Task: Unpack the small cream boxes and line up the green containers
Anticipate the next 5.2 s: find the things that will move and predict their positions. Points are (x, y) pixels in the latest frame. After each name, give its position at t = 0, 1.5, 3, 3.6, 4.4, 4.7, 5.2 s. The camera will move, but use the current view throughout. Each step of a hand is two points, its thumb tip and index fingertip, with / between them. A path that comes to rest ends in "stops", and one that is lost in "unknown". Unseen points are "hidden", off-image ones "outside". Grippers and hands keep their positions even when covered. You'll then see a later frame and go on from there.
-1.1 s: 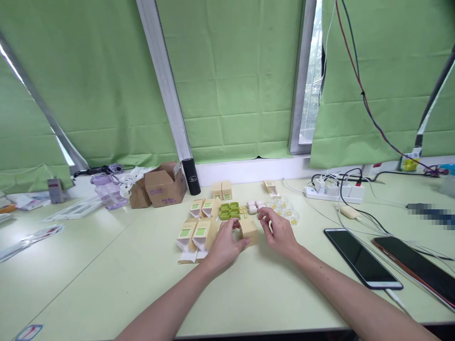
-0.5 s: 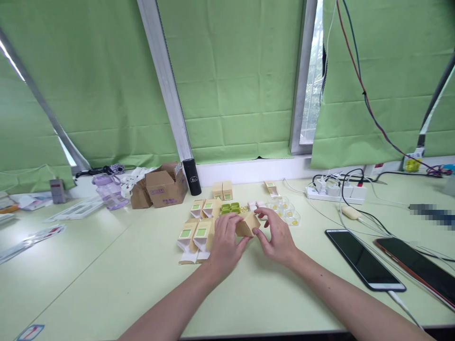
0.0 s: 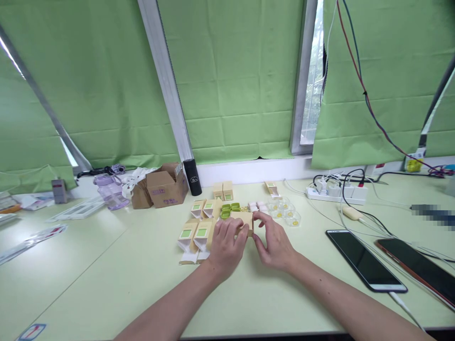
small cream cardboard box: (242, 223) (247, 225) (239, 227) (242, 227) (241, 226) (242, 223) (233, 216)
green plastic container piece: hidden hidden (246, 227) (249, 225) (255, 240) (257, 236) (264, 246)
white plastic insert: hidden hidden hidden hidden (255, 249) (257, 244) (268, 253)
left hand: (243, 230)/(248, 228) (241, 232)/(243, 218) (241, 236)/(245, 216) (245, 234)/(247, 215) (241, 232)/(250, 216) (238, 229)/(247, 213) (232, 225)/(232, 206)
right hand: (256, 235)/(253, 217) (273, 221)/(258, 211) (255, 235)/(248, 225) (254, 223)/(257, 229) (251, 227)/(258, 231) (253, 224)/(258, 227) (265, 236)/(264, 239)

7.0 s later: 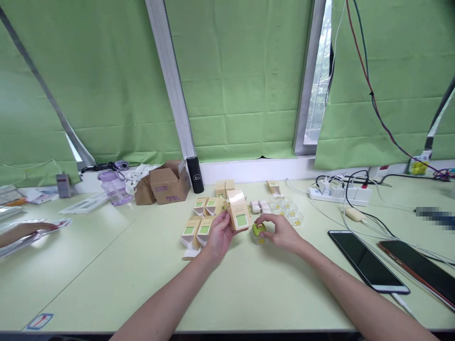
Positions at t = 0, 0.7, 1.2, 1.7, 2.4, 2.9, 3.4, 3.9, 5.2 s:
left hand: (232, 214)/(236, 208) (231, 211)/(233, 204) (242, 219)/(237, 206) (244, 220)/(238, 208) (244, 221)/(238, 208) (242, 228)/(238, 208) (246, 222)/(238, 208) (236, 217)/(238, 208) (238, 215)/(235, 208)
right hand: (261, 234)/(256, 227) (243, 213)/(242, 212) (248, 209)/(248, 208) (248, 212)/(249, 208) (247, 215)/(248, 211) (252, 209)/(250, 213) (253, 208)/(251, 214) (254, 206)/(254, 216) (249, 214)/(247, 209)

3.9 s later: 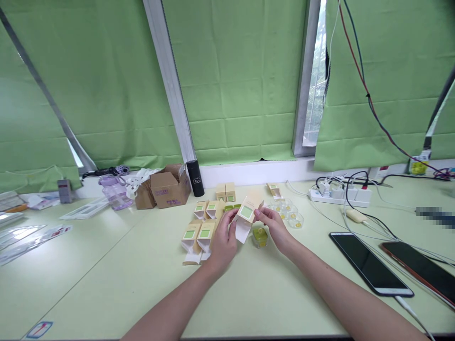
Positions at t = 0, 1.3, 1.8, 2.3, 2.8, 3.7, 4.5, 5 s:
small cream cardboard box: (247, 212) (245, 216) (244, 217) (247, 210) (250, 220) (238, 189) (256, 191) (260, 190)
left hand: (236, 221)/(238, 211) (239, 219)/(235, 212) (238, 219)/(235, 213) (238, 222)/(237, 217) (240, 230)/(247, 230) (236, 189)/(232, 193) (255, 188)/(251, 187) unknown
right hand: (254, 210)/(255, 219) (250, 217)/(248, 212) (248, 219)/(251, 218) (251, 217)/(253, 210) (259, 215)/(259, 208) (263, 217)/(262, 218) (266, 217)/(264, 218) (267, 218)/(263, 217)

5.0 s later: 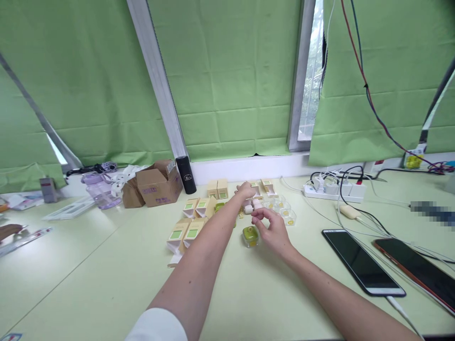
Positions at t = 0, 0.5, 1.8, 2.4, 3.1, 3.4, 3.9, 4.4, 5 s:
green plastic container piece: (250, 233) (250, 233) (245, 226) (242, 219) (244, 217) (243, 218) (242, 216) (240, 218) (240, 224)
clear plastic cup: (250, 241) (250, 241) (245, 236) (244, 224) (247, 220) (245, 220) (245, 217) (246, 218) (247, 224)
right hand: (255, 219)/(251, 218) (256, 218)/(252, 218) (252, 226)/(249, 226) (246, 226)/(246, 221) (249, 224)/(244, 221) (249, 222)/(245, 219) (245, 225)/(252, 207) (244, 227)/(251, 208) (241, 235)/(242, 215)

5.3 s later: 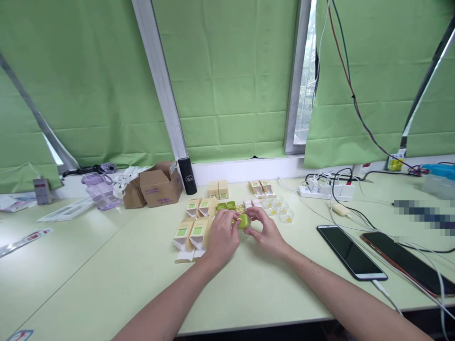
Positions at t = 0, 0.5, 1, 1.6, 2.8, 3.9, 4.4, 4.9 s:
green plastic container piece: (243, 221) (230, 208) (226, 209) (228, 210) (237, 217) (245, 217) stops
clear plastic cup: (249, 221) (246, 220) (258, 210) (273, 217) hidden hidden hidden (276, 219)
white plastic insert: hidden (234, 210) (231, 209) (234, 210) (241, 219) (251, 216) (247, 217) (246, 219)
left hand: (236, 221)/(240, 222) (224, 207)/(223, 209) (222, 205)/(219, 210) (227, 206)/(222, 211) (236, 219)/(236, 219) (235, 214)/(232, 213) (243, 217)/(241, 213) (244, 218)/(245, 213)
right hand: (245, 230)/(246, 211) (249, 228)/(247, 212) (266, 211)/(262, 211) (281, 218)/(279, 220) (251, 223)/(238, 215) (250, 220)/(252, 212) (246, 223)/(251, 211) (247, 225)/(247, 210)

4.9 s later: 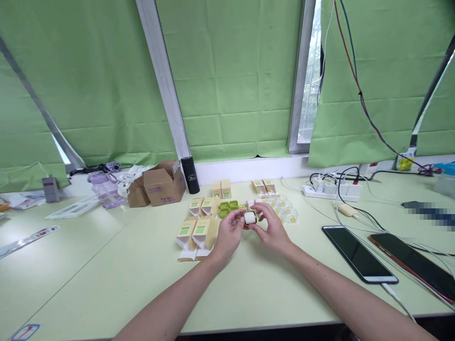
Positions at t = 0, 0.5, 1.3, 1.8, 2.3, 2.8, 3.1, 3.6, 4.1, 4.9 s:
green plastic container piece: (247, 219) (245, 222) (245, 221) (245, 218) (244, 215) (232, 209) stops
white plastic insert: (250, 218) (250, 220) (250, 219) (252, 217) (258, 209) (260, 205) (263, 204) (260, 204) (257, 207) (260, 210)
left hand: (248, 216)/(248, 212) (249, 222)/(251, 214) (244, 219)/(250, 216) (253, 223)/(250, 211) (248, 216)/(244, 208) (233, 208)/(228, 200) (233, 208)/(229, 200) (234, 210)/(230, 200) (233, 210)/(229, 200) (237, 212)/(230, 202)
right hand: (251, 224)/(250, 209) (252, 225)/(245, 216) (250, 224)/(245, 215) (249, 221)/(248, 214) (260, 207)/(255, 206) (264, 204)/(257, 203) (263, 207)/(260, 200) (258, 211)/(259, 198) (258, 218)/(249, 213) (264, 211)/(258, 208)

